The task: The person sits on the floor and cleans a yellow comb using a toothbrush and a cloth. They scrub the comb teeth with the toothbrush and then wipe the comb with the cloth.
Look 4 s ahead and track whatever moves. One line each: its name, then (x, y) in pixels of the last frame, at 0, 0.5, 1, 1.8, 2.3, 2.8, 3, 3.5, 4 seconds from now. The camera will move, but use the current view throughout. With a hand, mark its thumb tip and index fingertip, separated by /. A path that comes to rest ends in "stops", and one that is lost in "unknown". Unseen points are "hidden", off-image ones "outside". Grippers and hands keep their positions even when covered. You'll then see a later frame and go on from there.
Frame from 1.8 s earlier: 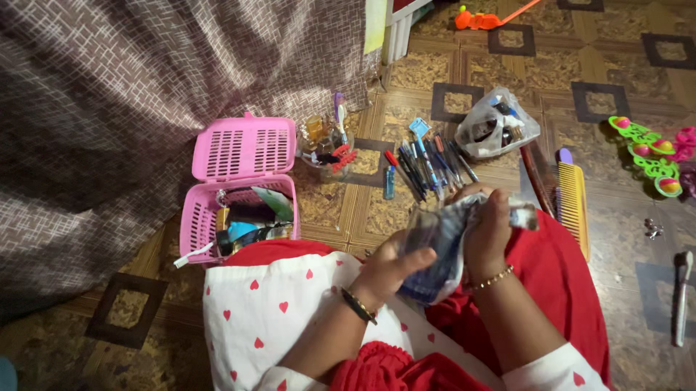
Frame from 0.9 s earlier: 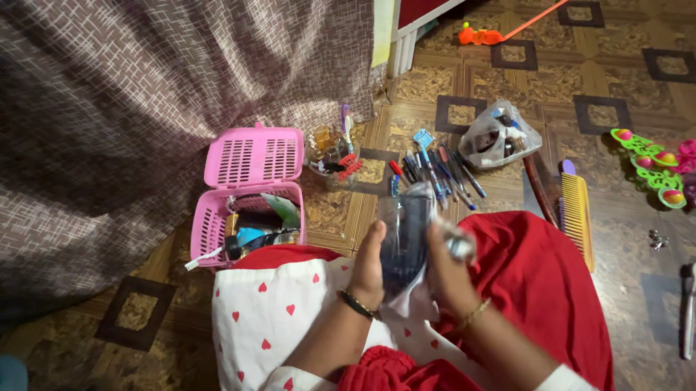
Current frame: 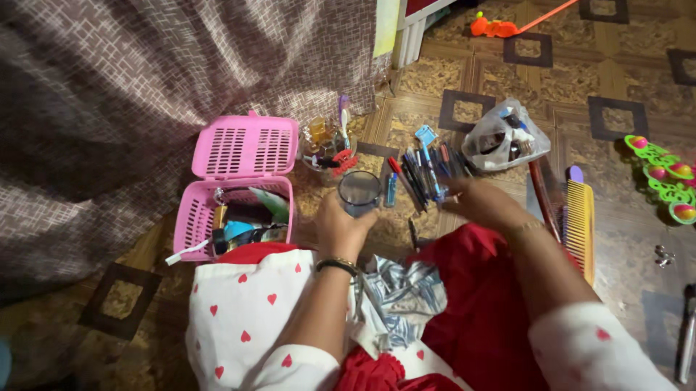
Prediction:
translucent blue cup: (359, 193) (367, 181) (354, 192) (372, 200) stops
small blue tube: (390, 190) (390, 190) (390, 190) (398, 151) hidden hidden hidden hidden hidden
slim black pen: hidden hidden hidden hidden hidden hidden hidden (444, 172) (414, 167)
left hand: (376, 213)/(356, 196) (373, 203)/(357, 174) (367, 198)/(341, 186) (320, 183)/(308, 173) (316, 176)/(298, 174) (343, 181)/(331, 186) (367, 203)/(359, 193) (370, 218)/(361, 208) (353, 194)/(360, 191)
right hand: (442, 207)/(437, 181) (376, 195)/(380, 174) (372, 210)/(375, 186) (392, 152)/(397, 144) (330, 144)/(329, 141) (416, 156)/(419, 154) (413, 180)/(415, 179) (433, 185)/(440, 182) (423, 165)/(417, 163)

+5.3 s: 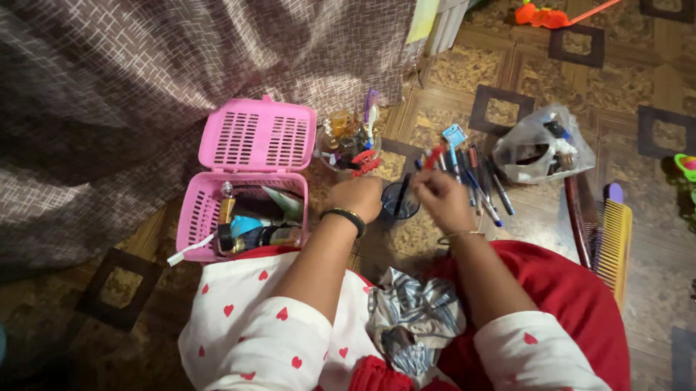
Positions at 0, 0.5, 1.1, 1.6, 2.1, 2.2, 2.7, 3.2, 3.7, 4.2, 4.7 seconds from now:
red-capped pen: (427, 167) (382, 197) stops
dark pen with blue cap: hidden (422, 186) (448, 157) (392, 198) (392, 198) (392, 198) hidden hidden hidden hidden hidden
pen with clear white cap: (433, 166) (433, 166) (433, 166) (433, 166) (429, 156) (441, 151) (393, 205) stops
black cosmetic pencil with clear cap: hidden (441, 167) (441, 167) (441, 167) (441, 167) (441, 167) (441, 167) (437, 173) (421, 173) (391, 187) (408, 129)
left hand: (371, 197)/(373, 195) (373, 195)/(374, 193) (373, 188)/(368, 187) (368, 192)/(366, 189) (366, 200)/(364, 200) (365, 199)/(363, 199) (363, 198)/(362, 201) (360, 195)/(360, 199) (396, 163)/(395, 155) (388, 159)/(385, 161) (336, 127)/(335, 121)
right hand: (416, 186)/(415, 182) (435, 188)/(440, 184) (439, 168)/(440, 168) (444, 179)/(447, 173) (430, 184)/(437, 180) (436, 173)/(436, 173) (449, 176)/(460, 175) (438, 180)/(446, 180) (419, 188)/(424, 186) (408, 205)/(410, 196) (417, 133)/(421, 128)

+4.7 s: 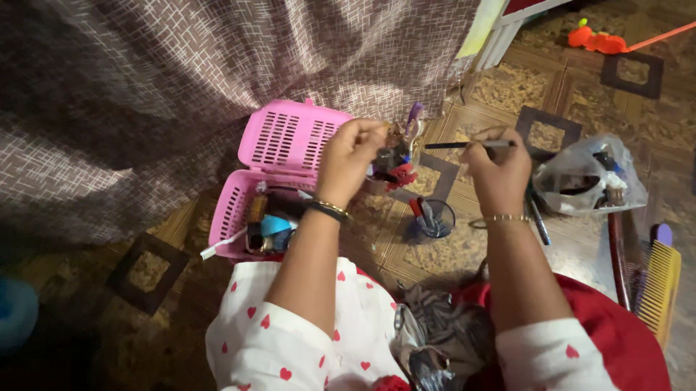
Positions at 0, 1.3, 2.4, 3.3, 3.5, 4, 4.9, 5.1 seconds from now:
light blue pen with square topper: hidden (499, 164) (437, 194) stops
ballpoint pen with bright blue cap: hidden (490, 191) (490, 191) (476, 174) (483, 173) (428, 210) hidden hidden
clear pen with blue tip: hidden hidden hidden hidden hidden (518, 195) (476, 193) hidden
left hand: (385, 134)/(383, 127) (415, 172)/(410, 170) (423, 190)/(427, 170) (423, 175)/(422, 169) (422, 170)/(420, 165) (422, 177)/(419, 172) stops
right hand: (466, 147)/(471, 142) (490, 192)/(499, 196) (472, 208)/(470, 203) (471, 195)/(473, 196) (465, 199)/(465, 198) (513, 199)/(511, 196) (468, 202)/(467, 198) (463, 212)/(466, 198)

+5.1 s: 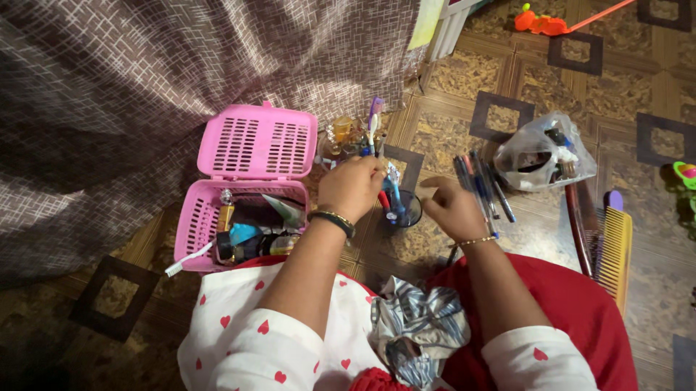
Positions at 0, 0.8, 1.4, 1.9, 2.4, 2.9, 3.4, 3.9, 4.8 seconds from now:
grey pen with dark cap: (463, 176) (463, 176) (463, 176) (463, 176) (440, 183) (440, 185) (408, 200) (408, 200) hidden
peach-capped pen: (470, 168) (470, 168) (470, 168) (470, 168) (470, 168) (470, 168) (455, 176) (469, 165) (412, 192)
ballpoint pen with navy cap: hidden hidden hidden hidden (486, 192) (486, 192) (486, 192) (467, 198) (451, 202)
left hand: (381, 174)/(378, 171) (385, 177)/(381, 171) (381, 175)/(377, 172) (387, 184)/(375, 181) (392, 207)/(376, 194) (385, 219)/(372, 198) (381, 214)/(372, 205) (386, 220)/(368, 215) (383, 216)/(369, 208)
right hand: (427, 201)/(428, 188) (459, 198)/(471, 196) (449, 180)/(446, 174) (454, 186)/(453, 177) (448, 201)/(459, 193) (431, 202)/(433, 195) (452, 198)/(464, 198) (440, 190)/(438, 185) (454, 202)/(467, 205)

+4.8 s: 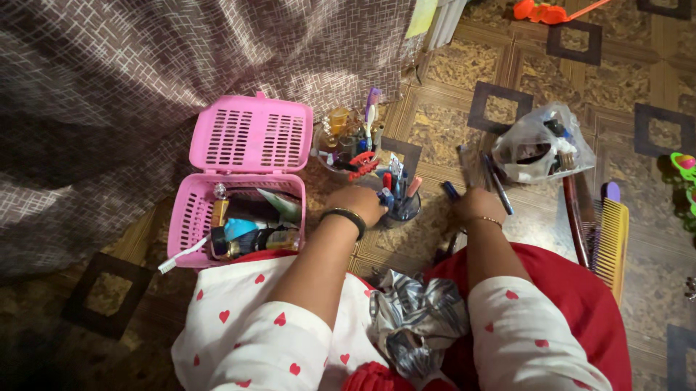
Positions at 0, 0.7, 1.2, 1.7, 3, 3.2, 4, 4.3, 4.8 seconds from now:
ballpoint pen with navy cap: (454, 197) (418, 196) stops
slim clear pen: (465, 167) (459, 185) (456, 195) hidden hidden hidden hidden hidden hidden
dark pen with silver barrel: (500, 191) (500, 191) (500, 191) (500, 191) (495, 170) (494, 167) (450, 175) (415, 209) (415, 209)
clear blue ballpoint pen: hidden hidden hidden (495, 197) (495, 197) (495, 197) (495, 197) (476, 190) (455, 183)
left hand: (385, 211)/(371, 203) (383, 208)/(372, 203) (388, 212)/(378, 202) (382, 228)/(372, 205) (385, 225)/(380, 208) (393, 227)/(381, 207) (412, 210)/(380, 213) (397, 230)/(376, 220) (394, 230)/(381, 214)
right hand: (457, 197)/(469, 200) (464, 203)/(473, 183) (451, 195)/(455, 195) (447, 165)/(447, 162) (485, 161)/(484, 159) (491, 178)/(501, 183) (444, 186)/(442, 177) (484, 161)/(488, 160) (468, 192)/(475, 190)

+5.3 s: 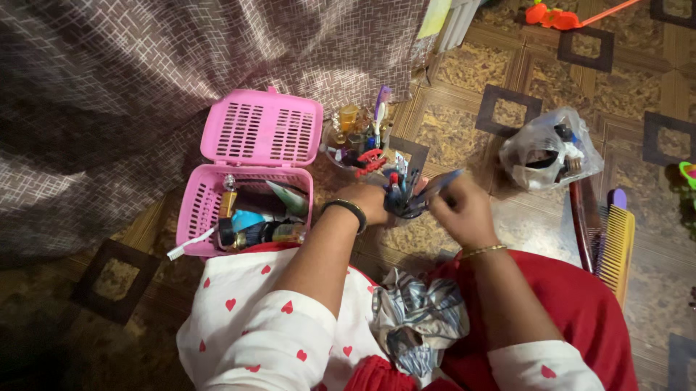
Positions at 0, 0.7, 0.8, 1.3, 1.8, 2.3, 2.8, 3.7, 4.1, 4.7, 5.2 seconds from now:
translucent blue cup: (405, 205) (436, 179) (436, 181) (431, 189) (433, 176) (429, 182) (421, 178) (440, 192) (450, 154) (454, 138) (454, 138)
red-capped pen: (394, 179) (439, 144) (438, 143) (422, 119) (439, 134) (425, 135) (419, 128) (450, 146) (461, 116) (463, 93) (463, 93)
light blue pen with square topper: (401, 172) (433, 129) (463, 139) (430, 112) (466, 133) (461, 150) (449, 129) (467, 148) (482, 122) (475, 103) (475, 103)
peach-capped pen: (420, 186) (464, 160) (459, 169) (442, 129) (438, 137) (433, 146) (427, 157) (470, 166) hidden hidden hidden
ballpoint pen with navy cap: (439, 185) (461, 172) (458, 179) (447, 149) hidden hidden hidden hidden hidden hidden hidden
left hand: (388, 222)/(382, 206) (413, 199)/(403, 163) (416, 205)/(402, 162) (449, 200)/(444, 144) (460, 201)/(443, 143) (452, 214)/(431, 146) (445, 212)/(431, 158) (451, 215)/(445, 173) (427, 213)/(423, 163) (422, 221)/(420, 193) (403, 227)/(404, 202)
right hand: (434, 199)/(436, 190) (424, 195)/(443, 170) (425, 193)/(445, 169) (430, 201)/(442, 159) (460, 191)/(473, 157) (514, 130)/(514, 98) (443, 212)/(461, 167) (422, 220)/(487, 151) (430, 161)/(478, 126) (454, 170)/(482, 131) (684, 377)/outside

